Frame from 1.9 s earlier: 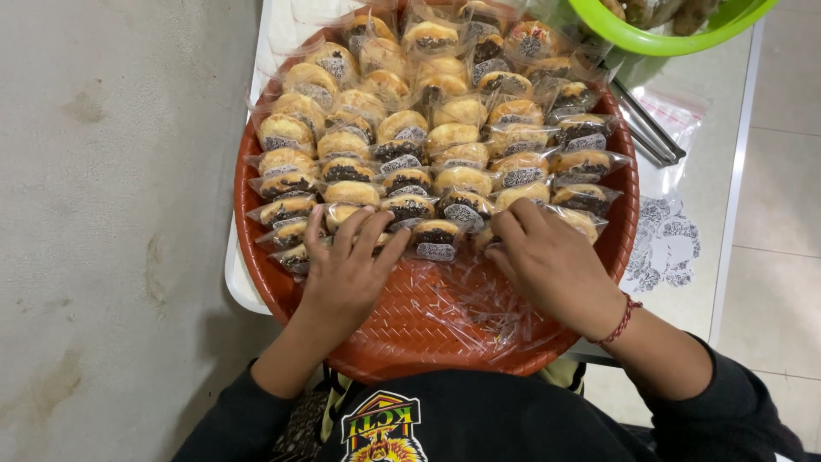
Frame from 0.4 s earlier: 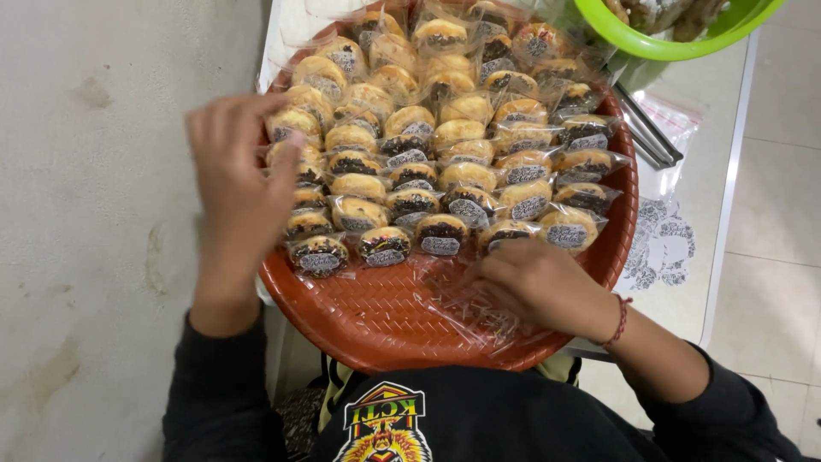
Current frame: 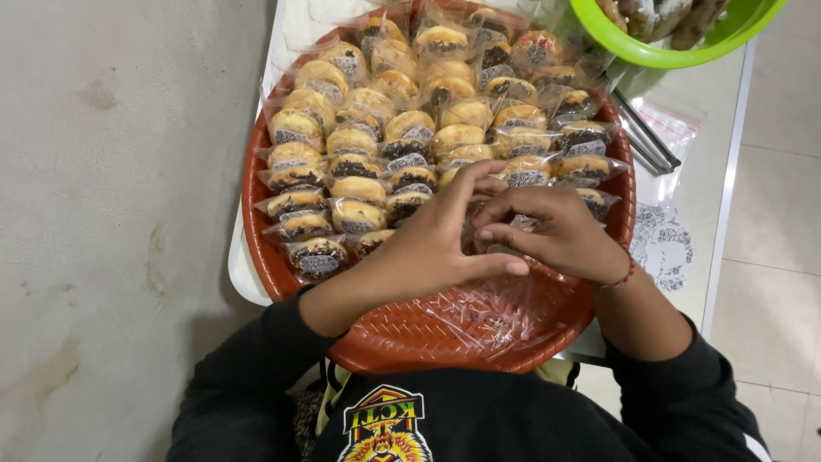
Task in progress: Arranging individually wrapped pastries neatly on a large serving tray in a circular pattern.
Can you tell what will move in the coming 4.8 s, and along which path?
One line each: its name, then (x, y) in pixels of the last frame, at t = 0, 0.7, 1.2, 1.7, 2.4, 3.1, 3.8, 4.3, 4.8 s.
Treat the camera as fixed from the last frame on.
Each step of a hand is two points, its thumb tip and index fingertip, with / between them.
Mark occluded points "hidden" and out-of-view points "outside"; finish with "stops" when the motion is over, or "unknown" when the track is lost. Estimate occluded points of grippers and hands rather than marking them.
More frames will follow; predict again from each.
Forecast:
left hand: (523, 266)/(507, 162) (470, 186)/(496, 187) (489, 213)/(460, 265) (516, 347)/(544, 260) (508, 284)/(551, 245) (509, 309)/(554, 219) (474, 198)/(494, 189) (328, 136)/(317, 125) (275, 127)/(272, 114)
right hand: (484, 238)/(478, 226) (508, 210)/(496, 189) (519, 164)/(512, 160) (513, 155)/(511, 149) (519, 151)/(515, 149) (525, 152)/(519, 146) stops

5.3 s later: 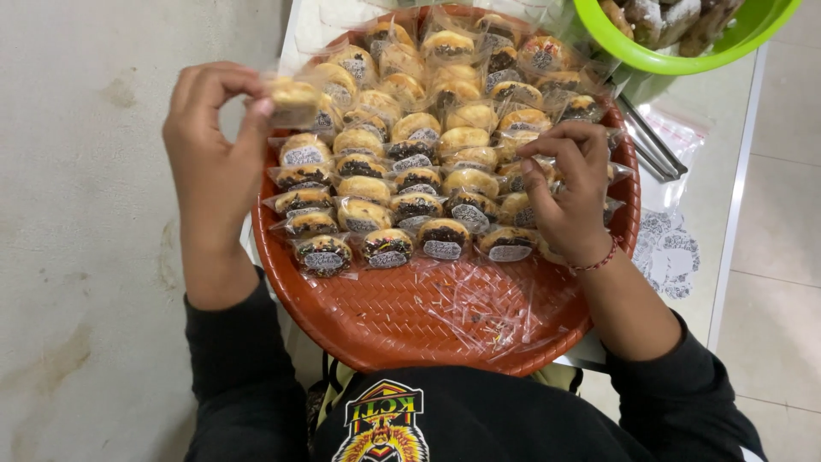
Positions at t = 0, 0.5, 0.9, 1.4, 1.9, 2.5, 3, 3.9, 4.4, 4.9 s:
wrapped golden pastry with label: (291, 103) (517, 169) (518, 177) (505, 181) (498, 201) (497, 217) (497, 224) (478, 172) (444, 142) (451, 148)
left hand: (261, 102)/(259, 92) (506, 161)/(498, 149) (502, 142)/(501, 120) (492, 135)/(497, 132) (509, 155)/(508, 151) (523, 178)/(514, 164) (523, 187)/(512, 173) (462, 119)/(456, 128) (408, 97)/(401, 101) (417, 103)/(409, 107)
right hand: (529, 157)/(524, 151) (520, 184)/(526, 149) (515, 183)/(531, 145) (506, 186)/(523, 150) (607, 140)/(535, 156) (517, 183)/(515, 159) (524, 176)/(524, 177) (617, 124)/(605, 127) (555, 166)/(554, 174) (495, 224)/(491, 235)

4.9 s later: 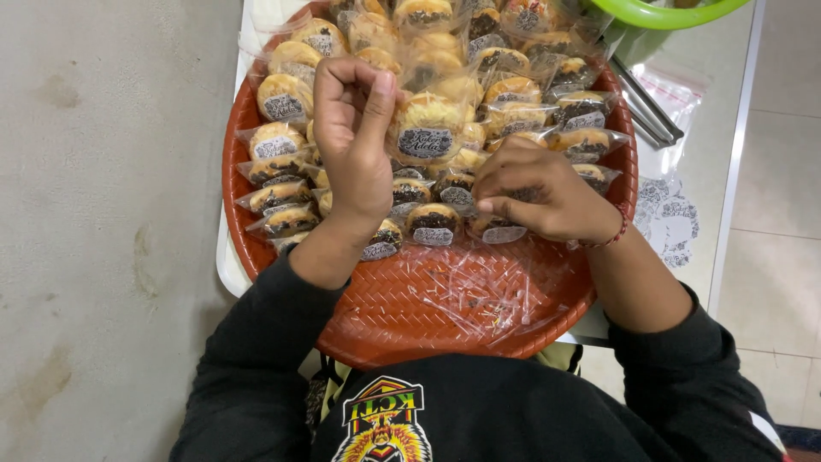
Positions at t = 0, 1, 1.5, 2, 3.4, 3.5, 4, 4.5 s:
wrapped golden pastry with label: (427, 128) (444, 143) (491, 156) (496, 159) (502, 153) stops
left hand: (385, 81)/(378, 86) (415, 91)/(407, 91) (495, 149)/(457, 90) (495, 140)/(471, 98) (478, 125)/(453, 95) (477, 124)/(457, 96) (486, 128)/(472, 123) (474, 121)/(450, 99)
right hand: (482, 206)/(478, 217) (517, 159)/(516, 148) (504, 152)/(503, 128) (527, 120)/(518, 120) (534, 111)/(528, 104) (536, 111)/(529, 105) (536, 115)/(528, 109) (532, 118)/(525, 110)

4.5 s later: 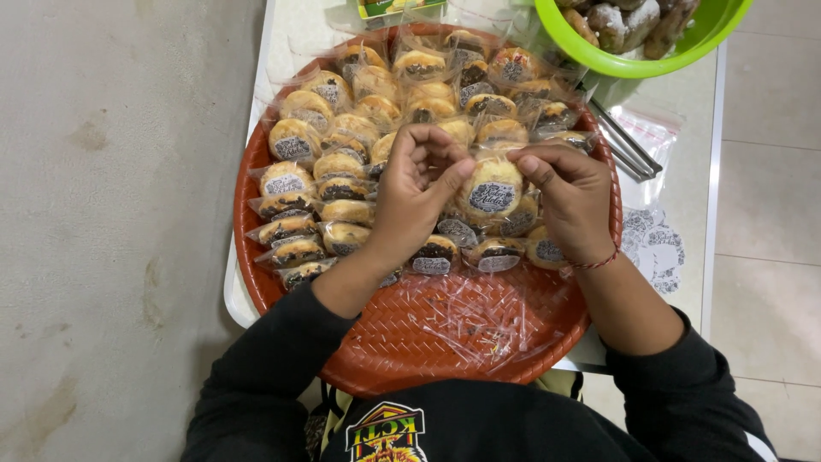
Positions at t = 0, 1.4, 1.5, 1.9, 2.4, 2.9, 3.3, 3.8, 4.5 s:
wrapped golden pastry with label: (490, 187) (484, 164) (483, 165) (482, 165) (480, 168) (449, 158) (247, 127) (280, 135) (262, 115)
left hand: (467, 163)/(445, 143) (472, 175)/(470, 135) (471, 174)/(471, 138) (465, 165)/(468, 153) (473, 185)/(454, 163) (444, 166)/(420, 138) (238, 143)/(224, 115) (272, 141)/(263, 111) (313, 261)/(270, 150)
right hand: (520, 158)/(514, 150) (501, 175)/(516, 132) (499, 173)/(514, 133) (500, 170)/(510, 151) (509, 172)/(516, 162) (525, 155)/(542, 146) (513, 163)/(527, 159) (351, 165)/(341, 122) (282, 126)/(278, 97)

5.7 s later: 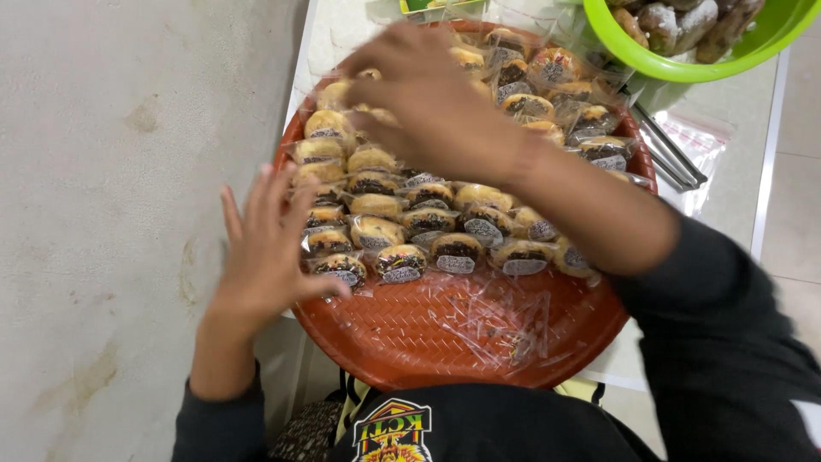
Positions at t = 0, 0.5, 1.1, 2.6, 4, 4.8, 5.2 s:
wrapped golden pastry with label: (372, 162) (372, 162) (372, 162) (372, 162) (543, 196) (534, 230) (531, 260)
left hand: (355, 297)/(318, 177) (360, 277)/(373, 213) (403, 282)/(458, 281) (359, 167)/(345, 145) (526, 189)/(518, 169) (527, 190)/(524, 177) (541, 215)/(541, 213)
right hand: (347, 123)/(347, 113) (546, 157)/(542, 149) (566, 160)/(560, 156) (558, 169)/(557, 165) (538, 213)/(544, 187) (553, 198)/(553, 185) (562, 196)/(547, 203)

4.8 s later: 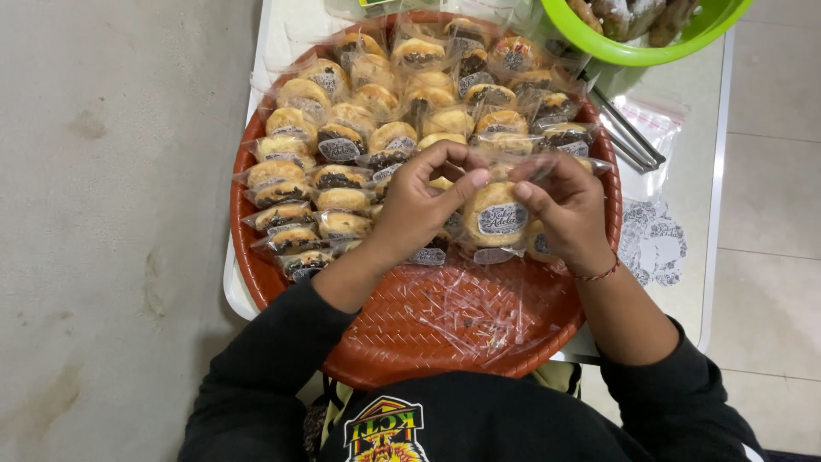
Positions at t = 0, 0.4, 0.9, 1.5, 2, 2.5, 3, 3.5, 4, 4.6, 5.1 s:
wrapped golden pastry with label: (495, 214) (495, 244) (486, 259) (483, 250) (446, 165) (423, 155) (438, 163) (464, 185) (489, 188) (485, 183) (479, 184)
left hand: (485, 175)/(483, 162) (501, 199)/(502, 197) (508, 220)/(486, 170) (499, 201)/(494, 169) (415, 128)/(409, 101) (377, 127)/(360, 100) (398, 133)/(379, 103) (434, 146)/(422, 109) (477, 177)/(457, 131) (475, 167)/(463, 151) (455, 148)/(449, 150)
right hand: (514, 183)/(514, 170) (523, 181)/(511, 189) (504, 218)/(499, 214) (521, 183)/(517, 184) (595, 141)/(583, 143) (485, 222)/(486, 225) (506, 220)/(489, 231) (517, 196)/(520, 159) (521, 179)/(564, 156) (517, 156)/(558, 132) (525, 158)/(507, 164)

